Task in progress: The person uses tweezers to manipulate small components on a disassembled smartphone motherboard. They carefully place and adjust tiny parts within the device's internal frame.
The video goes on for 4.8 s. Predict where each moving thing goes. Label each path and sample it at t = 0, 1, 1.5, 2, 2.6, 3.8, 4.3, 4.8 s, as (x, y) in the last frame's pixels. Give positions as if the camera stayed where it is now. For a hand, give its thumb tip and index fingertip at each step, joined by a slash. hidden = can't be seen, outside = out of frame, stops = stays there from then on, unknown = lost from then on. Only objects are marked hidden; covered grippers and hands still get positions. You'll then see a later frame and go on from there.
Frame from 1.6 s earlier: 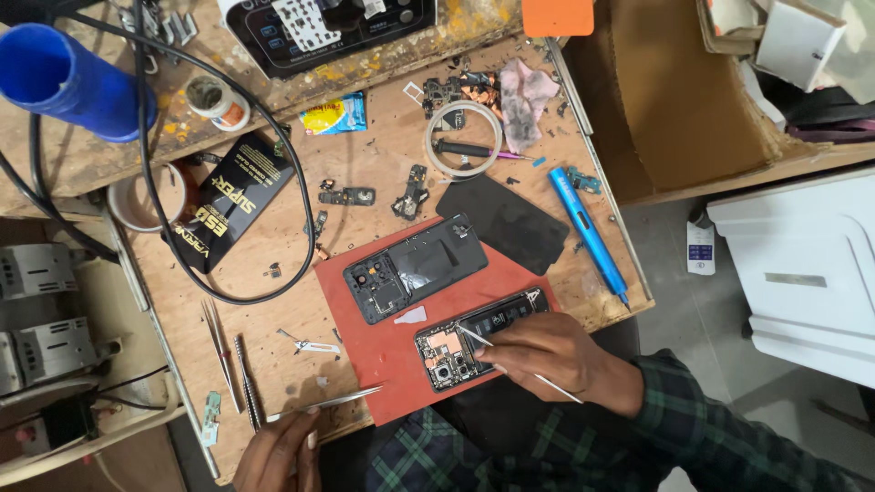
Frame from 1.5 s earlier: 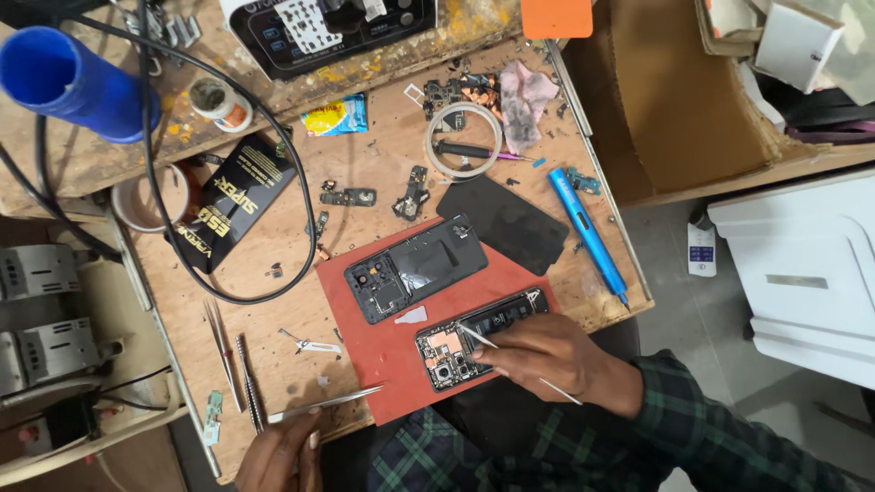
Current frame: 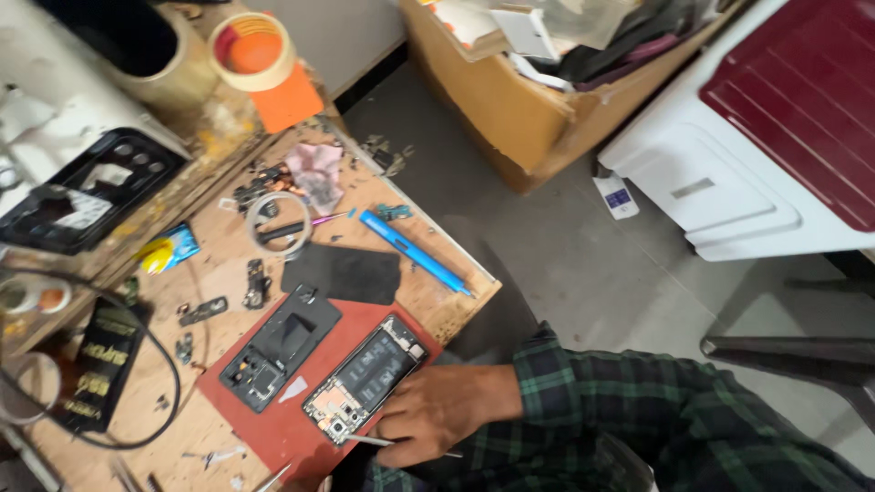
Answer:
flat silver tweezers: (399, 446) (404, 360) outside (369, 394) (321, 222) (390, 361) (353, 277) (377, 350)
thin white tape roll: (278, 223) (278, 223) (278, 223) (278, 223) (275, 216) (340, 346) (322, 257) (321, 261)
left hand: (320, 462)/(313, 455) outside outside outside outside (329, 367)/(332, 368) (312, 372)/(324, 360) (323, 380)/(330, 368)
right hand: (400, 458)/(397, 447) (384, 383)/(379, 366) outside (377, 401)/(337, 407) (314, 235)/(306, 230) (370, 380)/(358, 371) (344, 291)/(331, 277) (354, 371)/(344, 365)

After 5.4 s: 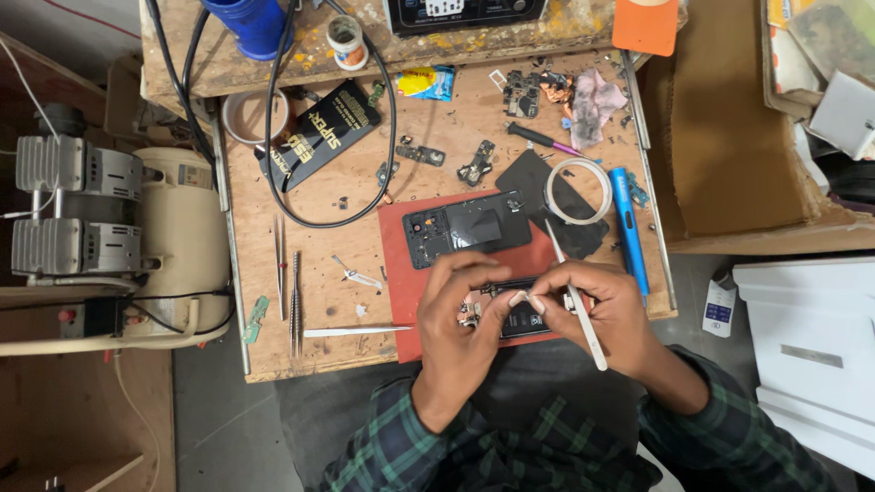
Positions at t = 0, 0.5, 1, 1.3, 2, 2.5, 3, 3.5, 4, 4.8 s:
small piece of adhesive tape: (528, 294) (528, 291) (525, 293) (523, 291) (515, 303) (521, 301) (523, 309) (518, 309) stops
left hand: (514, 294)/(502, 276) (516, 299)/(518, 283) (518, 301)/(520, 282) (514, 296)/(517, 279) (531, 321)/(517, 288) (512, 307)/(512, 293) (509, 309)/(512, 295) (512, 319)/(505, 299) (505, 318)/(503, 305) (506, 317)/(508, 308)
right hand: (539, 304)/(537, 296) (540, 301)/(539, 289) (537, 299)/(535, 290) (537, 300)/(536, 293) (541, 311)/(538, 302) (539, 306)/(535, 293) (535, 313)/(534, 301) (529, 314)/(530, 305) (526, 314)/(528, 304) (525, 321)/(524, 301)

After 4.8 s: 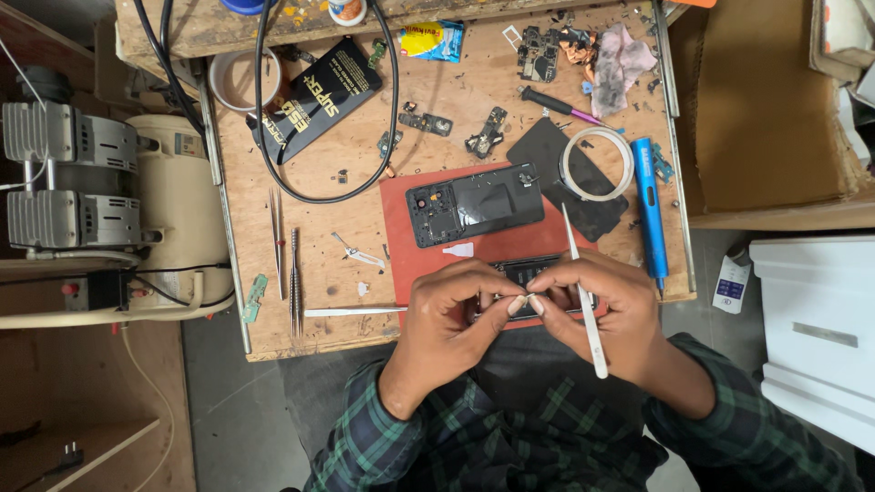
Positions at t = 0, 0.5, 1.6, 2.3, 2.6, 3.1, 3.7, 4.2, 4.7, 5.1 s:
flat silver tweezers: (584, 294) (580, 301) (595, 315) (585, 306) (605, 290) (585, 295) (590, 310) (594, 319) (593, 320) (583, 339)
small piece of adhesive tape: (526, 297) (525, 302) (528, 310) (530, 316) (550, 297) (532, 297) (531, 301) (528, 305) (535, 308) (538, 306)
white tape backing scrap: hidden hidden hidden hidden (514, 304) (368, 215) stops
left hand: (517, 302)/(520, 292) (516, 308)/(518, 300) (518, 311)/(522, 311) (521, 315)/(525, 317) (502, 305)/(507, 301) (365, 226)/(365, 206) (522, 307)/(524, 295) (521, 314)/(522, 311) (528, 317)/(529, 308) (533, 315)/(535, 305)
right hand: (537, 305)/(537, 285) (532, 309)/(535, 294) (543, 317)/(543, 295) (540, 316)/(539, 307) (557, 297)/(554, 293) (541, 302)/(540, 296) (541, 305)/(538, 294) (540, 314)/(537, 294) (542, 314)/(544, 301) (546, 310)/(553, 307)

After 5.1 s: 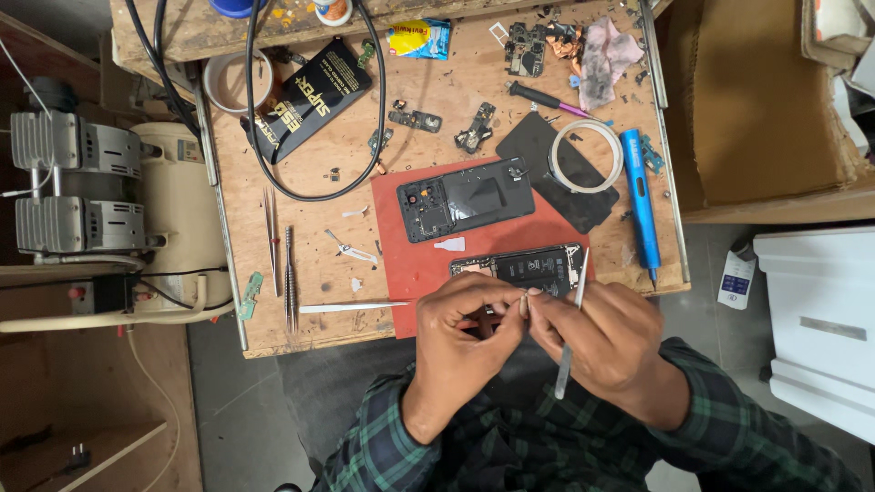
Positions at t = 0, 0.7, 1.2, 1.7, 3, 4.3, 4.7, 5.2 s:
flat silver tweezers: (573, 325) (589, 324) (592, 315) (597, 317) (592, 320) (591, 322) (594, 320) (612, 313)
small piece of adhesive tape: (528, 294) (525, 306) (530, 302) (533, 300) (528, 314) (529, 314) (524, 318) (503, 305)
left hand: (523, 304)/(525, 293) (515, 310)/(523, 305) (522, 313)/(522, 301) (528, 310)/(525, 296) (519, 315)/(520, 309) (521, 319)/(522, 315) (516, 324)/(519, 319) (498, 301)/(503, 302)
right hand: (536, 298)/(541, 294) (537, 308)/(535, 296) (541, 304)/(543, 292) (540, 304)/(543, 290) (535, 311)/(539, 299) (541, 315)/(539, 299) (559, 330)/(538, 295) (630, 314)/(562, 299)

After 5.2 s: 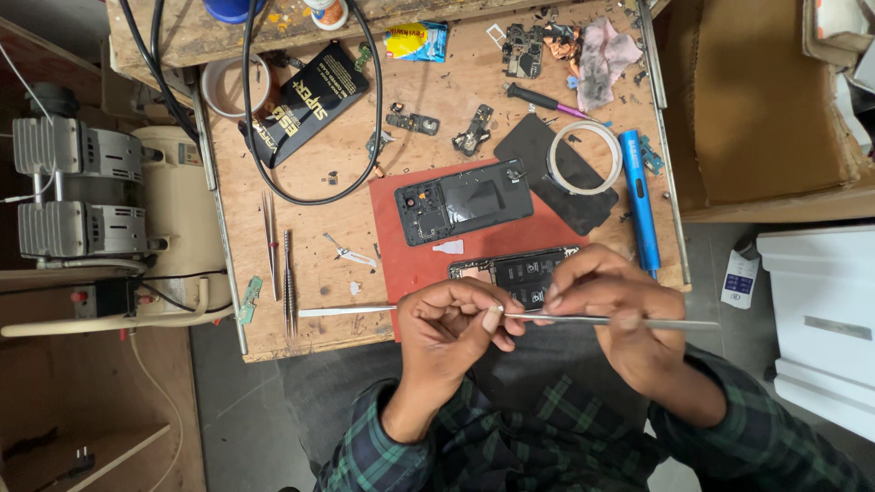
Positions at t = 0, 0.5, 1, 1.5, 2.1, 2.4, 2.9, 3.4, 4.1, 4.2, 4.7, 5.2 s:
flat silver tweezers: (608, 320) (607, 322) (602, 324) (558, 196) (549, 188) stops
pointed silver tweezers: (353, 310) (353, 310) (353, 310) (353, 310) (355, 310) (393, 295) (531, 329) (537, 331) (537, 332) (537, 333) (548, 330) (529, 331)
small piece of adhesive tape: (499, 310) (496, 311) (493, 312) (287, 287) (288, 306) (332, 305) (445, 327) (463, 334) (463, 331) (463, 332) (494, 303) (487, 306)
left hand: (494, 307)/(499, 307) (490, 309)/(496, 308) (486, 307)/(490, 306) (285, 282)/(289, 286) (286, 305)/(285, 304) (332, 309)/(335, 309) (438, 328)/(445, 328) (459, 333)/(463, 334) (459, 332)/(463, 333) (461, 331)/(464, 331) (430, 325)/(426, 300) (459, 328)/(453, 292)
right hand: (625, 321)/(558, 305) (562, 328)/(558, 310) (562, 329)/(556, 313) (564, 219)/(570, 196) (406, 320)/(400, 310) (431, 313)/(434, 306) (502, 341)/(490, 328) (505, 341)/(499, 325) (504, 339)/(501, 324) (504, 340)/(502, 326) (518, 324)/(519, 312) (495, 323)/(497, 311)

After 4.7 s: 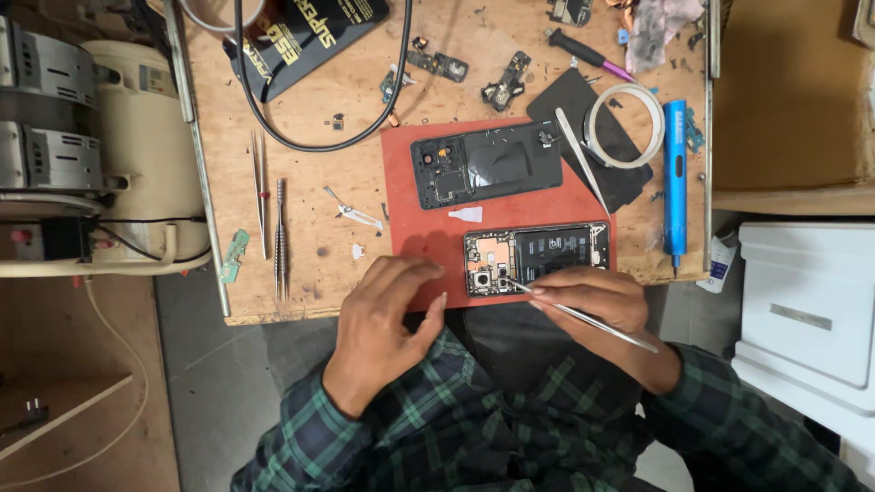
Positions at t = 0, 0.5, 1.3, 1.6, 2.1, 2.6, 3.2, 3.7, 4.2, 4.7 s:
pointed silver tweezers: (584, 317) (559, 315) (558, 311) (562, 305) (560, 305) (561, 299) (566, 296) (565, 285) (558, 295) (563, 285)
left hand: (439, 300)/(437, 272) (468, 305)/(467, 266) (472, 309)/(478, 277) (469, 304)/(476, 278) (463, 304)/(473, 275) stops
right hand: (533, 304)/(537, 292) (506, 302)/(512, 289) (506, 301)/(510, 287) (513, 295)/(512, 281) (508, 297)/(508, 284) (513, 295)/(509, 282) stops

